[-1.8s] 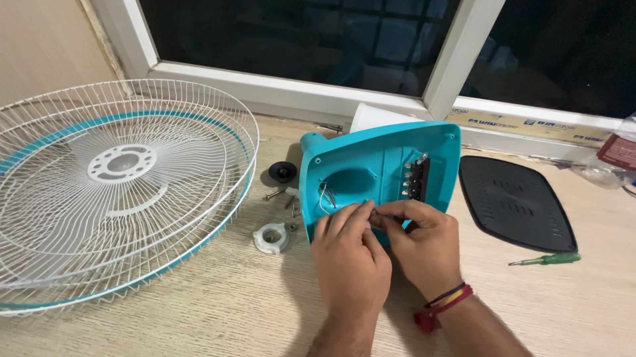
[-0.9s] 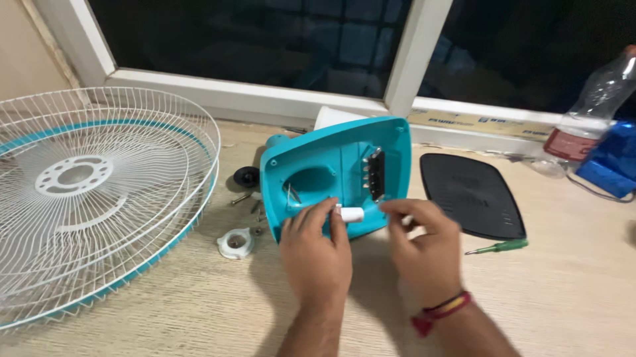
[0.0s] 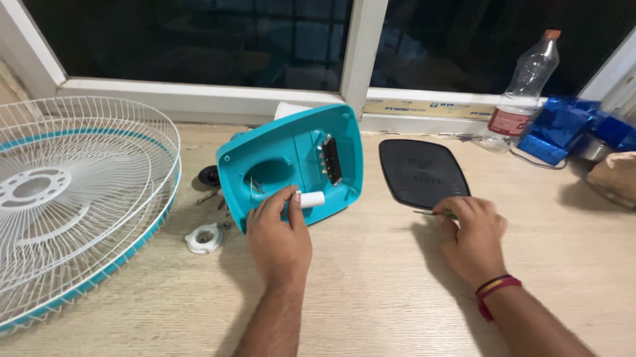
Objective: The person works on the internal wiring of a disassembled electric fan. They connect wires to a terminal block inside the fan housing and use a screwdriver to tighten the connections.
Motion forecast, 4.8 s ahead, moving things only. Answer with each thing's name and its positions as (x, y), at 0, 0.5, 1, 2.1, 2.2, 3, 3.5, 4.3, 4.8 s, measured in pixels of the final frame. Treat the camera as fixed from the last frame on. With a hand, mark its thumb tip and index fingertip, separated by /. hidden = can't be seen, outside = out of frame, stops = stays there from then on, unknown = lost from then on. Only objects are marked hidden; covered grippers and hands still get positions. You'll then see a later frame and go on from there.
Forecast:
teal fan base housing: (292, 165) (290, 163) (291, 163) (290, 163) (288, 161) (281, 160) (280, 161) (277, 159) (274, 159)
green-handled screwdriver: (440, 213) (326, 221) (325, 220) (311, 202) (315, 205) (306, 202) (306, 202) (294, 191) (295, 190)
white cylindrical capacitor: (311, 199) (309, 197) (309, 197) (311, 191) (311, 189) (304, 188) (304, 190) (299, 186) (296, 184)
left hand: (296, 196)/(295, 189) (292, 197)/(293, 188) (294, 198)/(293, 188) (298, 205)/(292, 186) (298, 206)/(291, 186) (299, 208)/(285, 185) (299, 209)/(283, 183) stops
right hand: (441, 220)/(434, 213) (318, 223)/(314, 206) (323, 223)/(317, 204) (316, 202)/(329, 200) (315, 205)/(330, 200) (316, 207)/(319, 196) (310, 203)/(320, 197) (309, 190)/(311, 195) (304, 192)/(310, 194)

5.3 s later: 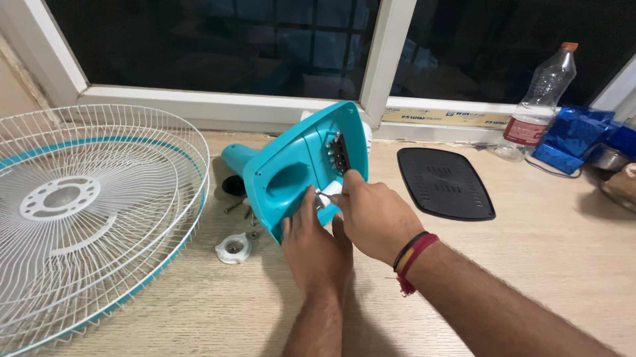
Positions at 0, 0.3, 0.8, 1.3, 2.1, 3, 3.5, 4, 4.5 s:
teal fan base housing: (306, 166) (306, 165) (305, 166) (306, 167) (302, 166) (337, 178) (356, 190) (360, 201) (357, 195)
green-handled screwdriver: (332, 197) (345, 197) (345, 197) (345, 198) (328, 196) (395, 235) (402, 230) (403, 247) (399, 254)
white cylindrical capacitor: (330, 192) (326, 198) (326, 200) (326, 201) (323, 201) (350, 217) (373, 236) (378, 239) (378, 239)
left hand: (337, 219)/(310, 188) (337, 219)/(310, 187) (336, 221)/(309, 188) (334, 220)/(310, 187) (324, 223)/(307, 189) (349, 229)/(336, 201) (366, 243)/(349, 204) (327, 234)/(282, 207) (329, 233)/(304, 197)
right hand: (336, 202)/(351, 199) (343, 200)/(348, 200) (341, 199)/(346, 201) (341, 199)/(344, 198) (336, 198)/(345, 192) (391, 239)/(385, 227) (407, 232)/(397, 239) (399, 254)/(392, 244) (393, 260)/(396, 254)

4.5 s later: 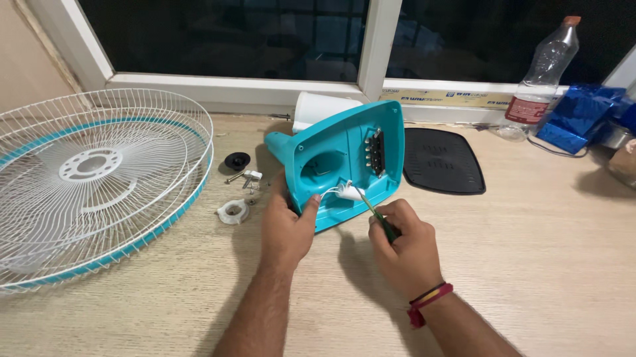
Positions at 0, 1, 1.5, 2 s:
green-handled screwdriver: (379, 216) (381, 213) (382, 215) (370, 189)
right hand: (373, 221)/(377, 217) (375, 215)/(377, 210) (375, 216)/(374, 206) (371, 199)/(376, 194)

